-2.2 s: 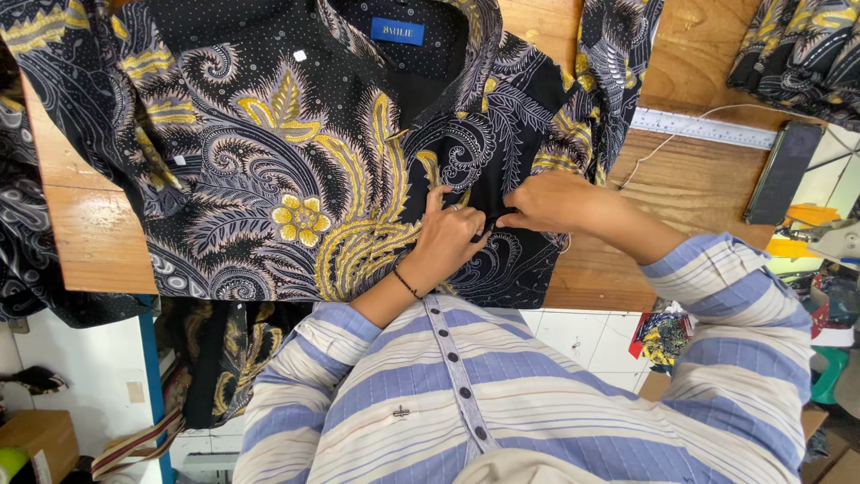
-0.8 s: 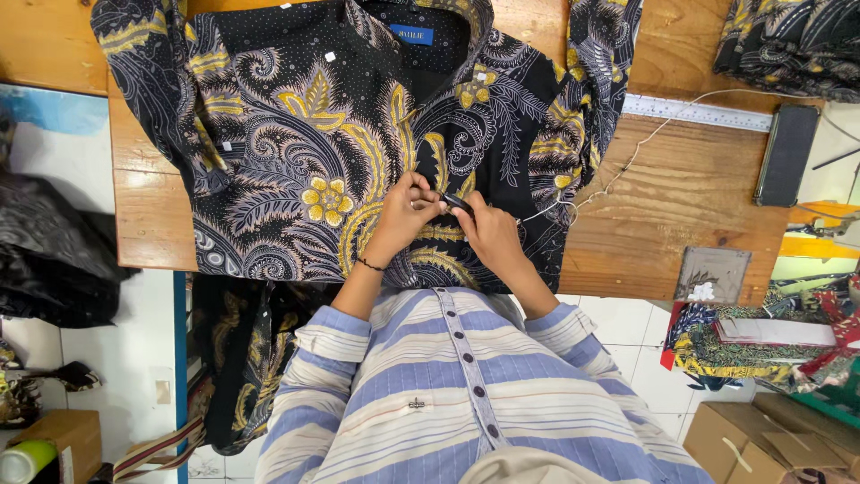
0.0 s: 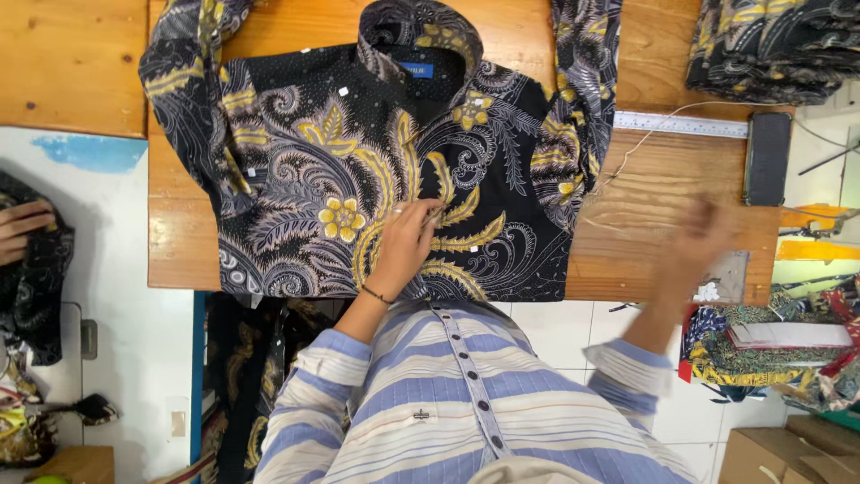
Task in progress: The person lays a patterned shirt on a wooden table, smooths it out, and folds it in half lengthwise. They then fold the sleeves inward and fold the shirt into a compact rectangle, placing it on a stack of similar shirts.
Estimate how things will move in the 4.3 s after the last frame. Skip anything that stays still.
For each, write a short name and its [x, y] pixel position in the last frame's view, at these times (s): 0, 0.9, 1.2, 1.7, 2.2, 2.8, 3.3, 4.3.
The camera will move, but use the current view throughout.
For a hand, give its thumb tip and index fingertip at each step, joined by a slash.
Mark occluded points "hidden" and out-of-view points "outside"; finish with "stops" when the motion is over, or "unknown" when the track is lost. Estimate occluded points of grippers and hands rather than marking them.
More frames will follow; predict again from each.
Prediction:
black and yellow batik shirt: [392, 181] [414, 172] [418, 161] [418, 170] [399, 172] [380, 203] [402, 186] [402, 181]
left hand: [434, 222]/[436, 202] [453, 222]/[434, 169] [457, 200]/[438, 147] [451, 310]/[456, 289] [244, 266]/[239, 262] [261, 301]/[207, 275] [271, 338]/[275, 319] [293, 335]/[281, 308]
right hand: [682, 213]/[685, 208] [611, 26]/[626, 11] [750, 12]/[742, 15] [552, 71]/[555, 61] [550, 70]/[560, 52] [532, 232]/[549, 183] [577, 215]/[570, 167] outside

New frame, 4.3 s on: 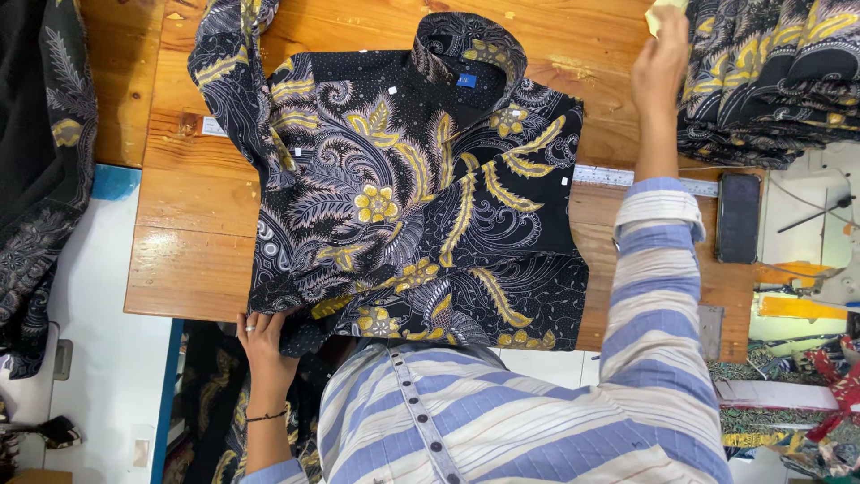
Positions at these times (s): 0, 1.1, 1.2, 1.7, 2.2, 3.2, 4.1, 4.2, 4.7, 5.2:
black and yellow batik shirt: [419, 199] [416, 198] [413, 200] [414, 202] [416, 204] [407, 205] [417, 210] [416, 207] [415, 211] [423, 216]
left hand: [299, 340]/[294, 309] [301, 330]/[297, 306] [301, 329]/[296, 307] [303, 330]/[296, 309] [303, 331]/[295, 309] [285, 349]/[286, 314] [288, 309]/[268, 317] [287, 303]/[265, 328] [287, 303]/[261, 333] [294, 307]/[271, 328]
right hand: [650, 46]/[637, 36] [505, 157]/[515, 142] [505, 156]/[515, 141] [506, 158]/[515, 147] [509, 162]/[516, 150] [579, 141]/[571, 117] [511, 215]/[525, 187] [519, 224]/[529, 197] [558, 272]/[546, 245] [492, 245]/[515, 214]

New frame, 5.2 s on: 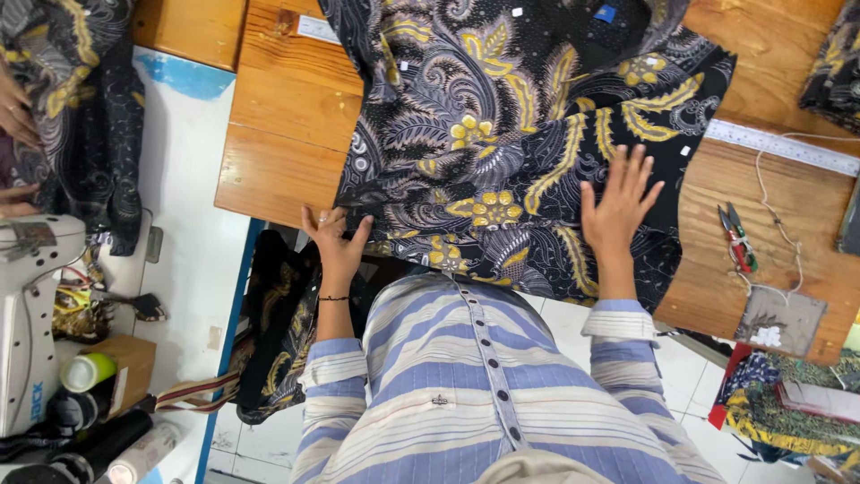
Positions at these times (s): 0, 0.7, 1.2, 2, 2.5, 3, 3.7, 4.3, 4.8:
red and green thread snips: [736, 238] [736, 238] [726, 235] [531, 217] [581, 217] [638, 237] [715, 266] stops
left hand: [369, 216]/[344, 233] [369, 224]/[351, 222] [354, 214]/[310, 180] [392, 247]/[394, 247] [394, 245]/[390, 247] [343, 260]/[354, 237] [392, 202]/[385, 197] [208, 228]/[178, 219] [371, 210]/[374, 212]
right hand: [587, 183]/[621, 152] [388, 228]/[366, 184] [715, 230]/[777, 225] [540, 227]/[520, 215] [555, 209]/[560, 213] unknown

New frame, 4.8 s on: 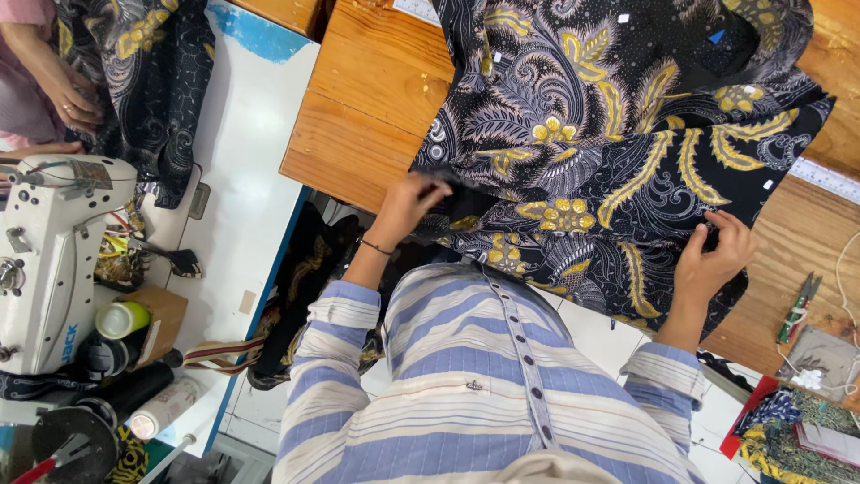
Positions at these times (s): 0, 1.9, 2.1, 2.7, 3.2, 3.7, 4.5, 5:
red and green thread snips: [798, 308] [798, 308] [803, 288] [530, 221] [471, 213] [464, 215] [680, 289] [799, 330]
left hand: [437, 191]/[438, 193] [431, 219]/[427, 205] [435, 219]/[434, 202] [439, 214]/[439, 197] [439, 220]/[434, 196] [440, 221]/[438, 195] [430, 219]/[428, 205] [409, 205]/[431, 208]
right hand: [701, 233]/[706, 223] [820, 295]/outside [807, 299]/[838, 303] [523, 235]/[535, 222] [462, 222]/[476, 212] [458, 221]/[474, 214] [792, 266]/[801, 274] [713, 216]/[750, 195]

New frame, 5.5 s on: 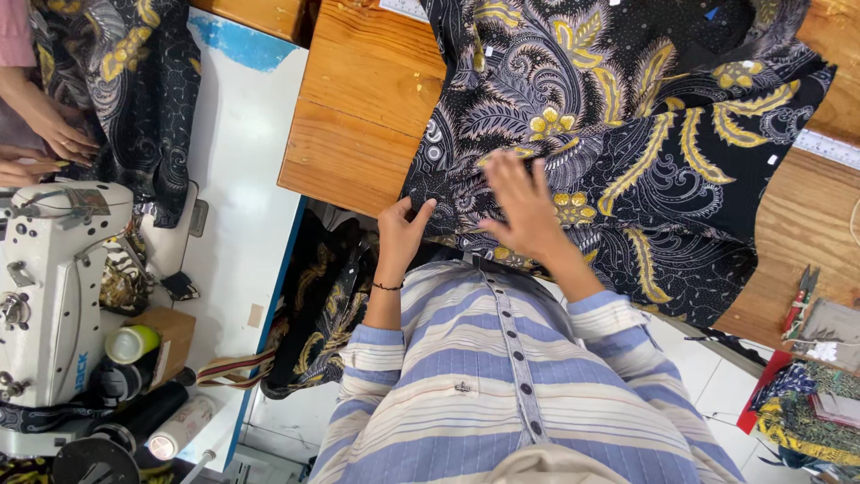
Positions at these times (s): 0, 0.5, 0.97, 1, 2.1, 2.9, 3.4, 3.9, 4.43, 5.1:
black and yellow batik shirt: [598, 132] [602, 131] [605, 131] [609, 132] [650, 122] [661, 142] [625, 140] [637, 154] [660, 160] [617, 132]
left hand: [432, 200]/[409, 223] [434, 201]/[421, 194] [434, 202]/[418, 193] [434, 202]/[417, 194] outside outside [558, 28]/outside [569, 47]/[586, 0] [574, 48]/[591, 5] [469, 78]/[478, 75]
right hand: [480, 224]/[495, 161] [692, 177]/[743, 152] [579, 213]/[602, 175] [550, 226]/[570, 183] [478, 210]/[477, 169] [513, 221]/[518, 178] [672, 232]/[710, 212] [689, 198]/[701, 189] [784, 330]/[826, 333] [704, 294]/[713, 284]

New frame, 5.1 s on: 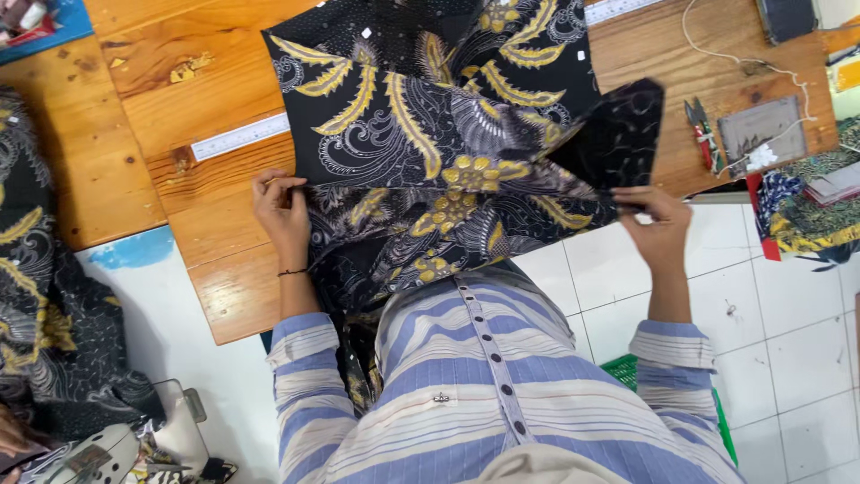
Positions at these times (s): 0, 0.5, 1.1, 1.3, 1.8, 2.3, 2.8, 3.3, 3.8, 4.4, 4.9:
left hand: [297, 186]/[301, 180] [514, 183]/[497, 135] [515, 177]/[487, 126] [516, 175]/[488, 124] [514, 173]/[487, 121] [572, 196]/[575, 163] [491, 139]/[489, 150] [536, 167]/[534, 119] [541, 186]/[573, 170] [467, 157]/[468, 122] [582, 159]/[577, 132]
right hand: [621, 208]/[620, 196] [592, 211]/[595, 205] [607, 171]/[618, 165] [602, 166]/[617, 173] [577, 198]/[593, 199] [579, 199]/[597, 196] [580, 198]/[597, 198] [584, 200]/[604, 198] [584, 190]/[591, 165] [589, 197]/[585, 189] [591, 200]/[586, 193]

